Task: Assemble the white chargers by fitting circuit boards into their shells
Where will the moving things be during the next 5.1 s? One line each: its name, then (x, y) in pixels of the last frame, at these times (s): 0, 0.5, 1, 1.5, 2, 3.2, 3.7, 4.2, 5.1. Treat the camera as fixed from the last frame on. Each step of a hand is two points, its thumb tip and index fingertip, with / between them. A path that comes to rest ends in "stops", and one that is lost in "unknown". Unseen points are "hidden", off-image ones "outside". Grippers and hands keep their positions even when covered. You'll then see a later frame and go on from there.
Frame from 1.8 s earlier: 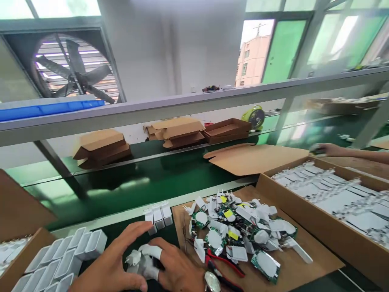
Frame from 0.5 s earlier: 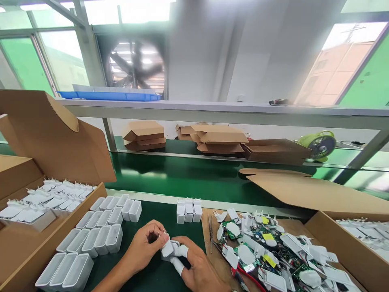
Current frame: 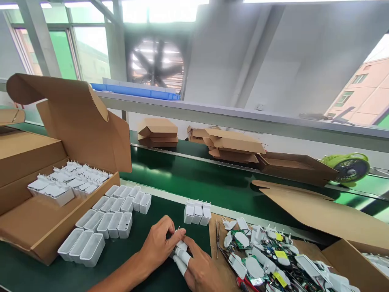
white charger with plug cap: (179, 246) (177, 237) (179, 234) (179, 235) (179, 234) (180, 231) (179, 233) stops
left hand: (180, 228)/(171, 239) (163, 222)/(165, 234) (164, 225)/(170, 229) (173, 241)/(178, 225) (171, 242)/(183, 225) (174, 239)/(178, 219) (171, 241)/(172, 221) (174, 249)/(172, 220) (174, 247)/(175, 220)
right hand: (193, 267)/(175, 243) (182, 247)/(172, 238) (182, 245)/(173, 235) (186, 251)/(177, 231) (189, 253)/(181, 225) (189, 251)/(180, 226) (185, 249)/(178, 233) (184, 243)/(179, 231) (181, 241)/(182, 234)

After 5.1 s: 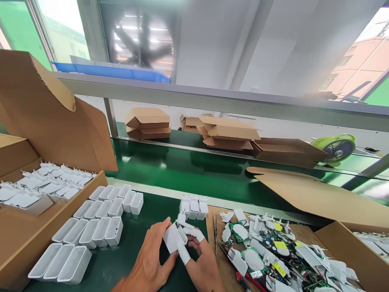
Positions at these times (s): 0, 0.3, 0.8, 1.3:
white charger with plug cap: (174, 236) (177, 237) (173, 229) (181, 206)
left hand: (171, 249)/(170, 221) (169, 252)/(183, 233) (173, 237)/(176, 227) (180, 215)/(182, 210)
right hand: (178, 243)/(179, 233) (179, 248)/(182, 232) (191, 255)/(187, 231) (198, 226)/(203, 206)

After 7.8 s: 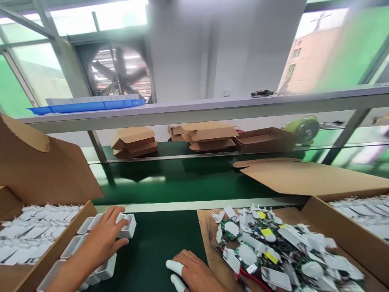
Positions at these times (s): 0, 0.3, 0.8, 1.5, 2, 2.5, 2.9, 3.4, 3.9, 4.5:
white charger shell: (128, 225) (148, 233) (164, 246) (153, 241) (155, 244) (158, 244) (158, 245) (159, 245) (160, 245) (166, 246)
green circuit board with plug cap: hidden hidden (231, 249) (181, 260) (174, 247) (167, 243) (167, 245) (167, 243) (167, 243) (166, 247)
left hand: (123, 235)/(127, 228) (143, 237)/(143, 241) (167, 260)/(167, 262) (152, 250)/(155, 225) (156, 257)/(153, 220) (158, 253)/(155, 222) (158, 252)/(155, 222) (159, 253)/(157, 223) (157, 254)/(157, 223) (162, 257)/(161, 225)

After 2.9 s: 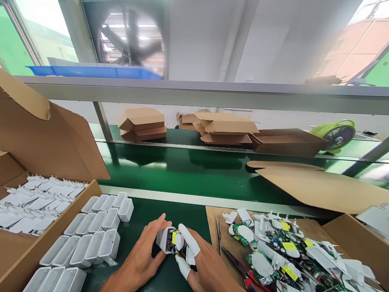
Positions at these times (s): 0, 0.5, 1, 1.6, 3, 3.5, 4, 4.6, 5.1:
white charger shell: (165, 240) (166, 240) (166, 240) (174, 244) (170, 243) (171, 242) (174, 240) (172, 237) (173, 241)
left hand: (164, 246)/(164, 216) (164, 247)/(166, 217) (163, 248)/(165, 217) (169, 253)/(170, 220) (166, 238)/(162, 210) (160, 232)/(161, 213) (171, 238)/(175, 220) (163, 238)/(164, 216) (177, 250)/(165, 219)
right hand: (190, 263)/(177, 226) (190, 263)/(179, 222) (191, 262)/(178, 222) (190, 249)/(175, 240) (187, 254)/(168, 240) (185, 256)/(167, 244) (188, 259)/(169, 238) (182, 250)/(167, 236) (183, 233)/(172, 235)

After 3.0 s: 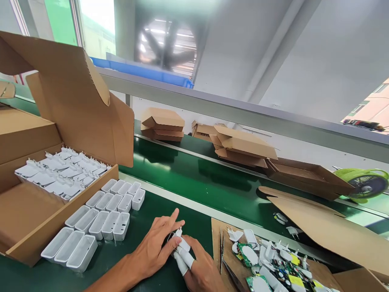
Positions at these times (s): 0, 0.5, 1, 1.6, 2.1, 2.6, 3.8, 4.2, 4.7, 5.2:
white charger shell: (177, 243) (178, 242) (181, 241) (179, 238) (182, 241) (180, 241) (180, 237) (182, 235) (180, 240) (186, 240)
left hand: (175, 237)/(177, 209) (169, 229)/(172, 212) (179, 238)/(185, 222) (171, 236)/(175, 216) (183, 251)/(178, 219) (186, 258)/(178, 217) (171, 227)/(176, 213) (167, 225)/(171, 213) (180, 261)/(174, 217) (178, 249)/(178, 220)
right hand: (189, 258)/(174, 239) (187, 260)/(173, 243) (189, 264)/(175, 238) (186, 253)/(175, 236) (193, 237)/(180, 236) (188, 238)/(181, 233) (188, 256)/(177, 236) (187, 250)/(176, 234) (187, 249)/(179, 232) (192, 236)/(180, 235)

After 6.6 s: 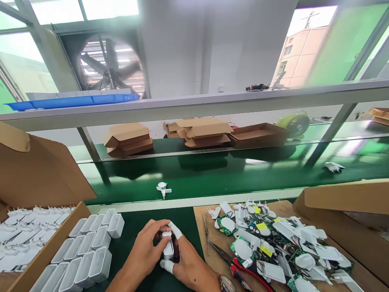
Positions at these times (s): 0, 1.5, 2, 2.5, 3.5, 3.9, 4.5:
white charger shell: (168, 246) (192, 212) stops
green circuit board with plug cap: (162, 187) (147, 191) (168, 261) (163, 262) (170, 228) (164, 239) (161, 246)
white charger shell: (116, 225) (116, 225) (121, 222) (125, 219) (153, 251) (155, 248) (157, 250)
left hand: (166, 235)/(170, 223) (155, 194)/(152, 191) (141, 219)/(143, 213) (124, 228)/(125, 232) (158, 265)/(149, 220) (158, 259)/(157, 232) (153, 252)/(159, 229)
right hand: (166, 264)/(166, 224) (169, 253)/(170, 251) (185, 248)/(174, 228) (175, 278)/(158, 246) (179, 238)/(172, 220) (176, 247)/(167, 224) (175, 265)/(160, 229)

